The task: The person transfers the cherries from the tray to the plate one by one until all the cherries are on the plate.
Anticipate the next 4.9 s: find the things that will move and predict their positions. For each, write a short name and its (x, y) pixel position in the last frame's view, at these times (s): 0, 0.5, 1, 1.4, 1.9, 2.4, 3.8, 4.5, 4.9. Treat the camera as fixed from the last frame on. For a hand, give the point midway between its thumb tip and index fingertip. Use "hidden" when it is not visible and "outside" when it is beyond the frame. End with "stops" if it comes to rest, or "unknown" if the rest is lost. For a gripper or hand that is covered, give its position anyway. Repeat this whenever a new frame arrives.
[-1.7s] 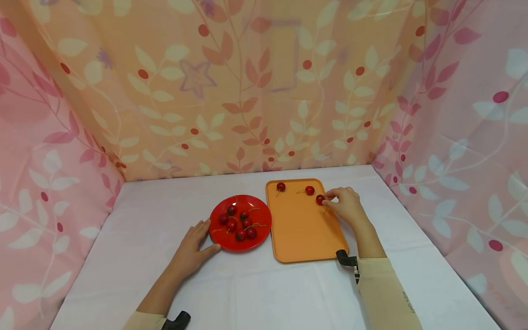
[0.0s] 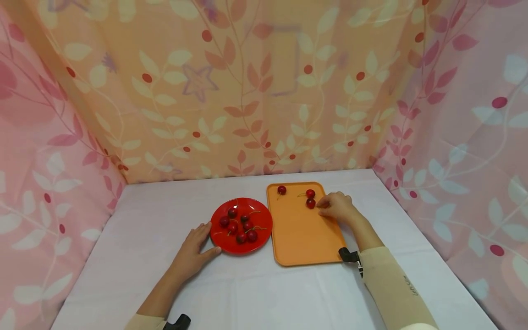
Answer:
dark red cherry: (311, 204) (308, 207) (309, 210) (309, 208) (309, 209) (310, 213) (294, 204) (274, 204) (266, 206)
right hand: (318, 210) (319, 211) (319, 210) (320, 211) (321, 211) (322, 212) (307, 197) (287, 196) (278, 199)

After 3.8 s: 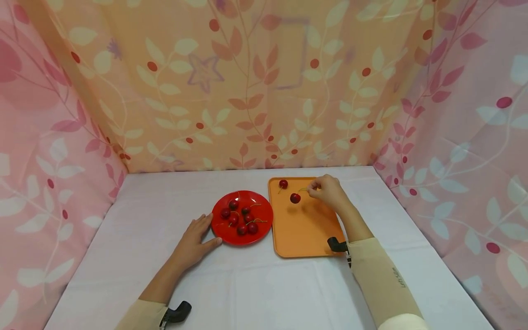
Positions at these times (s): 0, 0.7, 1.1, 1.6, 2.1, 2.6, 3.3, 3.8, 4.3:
dark red cherry: (295, 198) (276, 198) (267, 200) (261, 208) (260, 213) (257, 214) stops
right hand: (308, 192) (289, 191) (280, 193) (273, 200) (271, 203) (268, 204) (264, 203) (272, 193) (282, 185)

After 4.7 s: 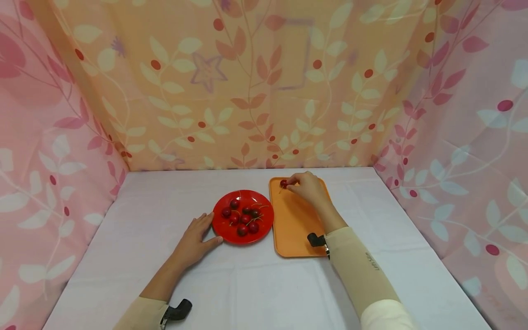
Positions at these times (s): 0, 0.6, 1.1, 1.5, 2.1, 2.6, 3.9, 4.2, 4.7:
red cherry: (284, 183) (284, 184) (284, 184) (279, 183) (279, 182) (280, 181) (255, 189) (250, 193) (242, 203)

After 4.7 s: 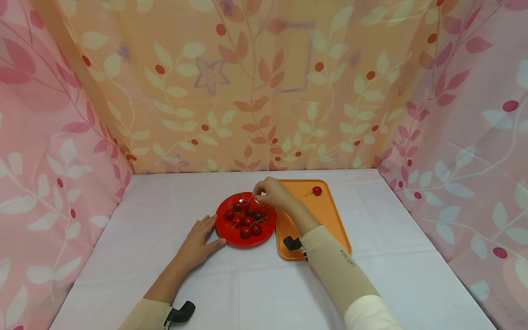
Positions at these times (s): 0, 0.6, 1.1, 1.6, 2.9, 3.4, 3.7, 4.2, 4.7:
right hand: (254, 199) (250, 203) (250, 205) (251, 204) (285, 186) (300, 186) (304, 188) (305, 192) (306, 194)

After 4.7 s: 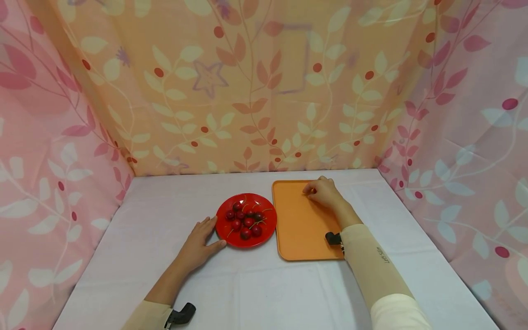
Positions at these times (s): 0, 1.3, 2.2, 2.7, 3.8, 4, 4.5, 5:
bright red cherry: (313, 191) (310, 197) (297, 195) (287, 193) (264, 194) (259, 195) (253, 201) (250, 205)
right hand: (306, 195) (306, 190) (300, 188) (293, 187) (271, 189) (267, 191) (260, 196) (257, 200)

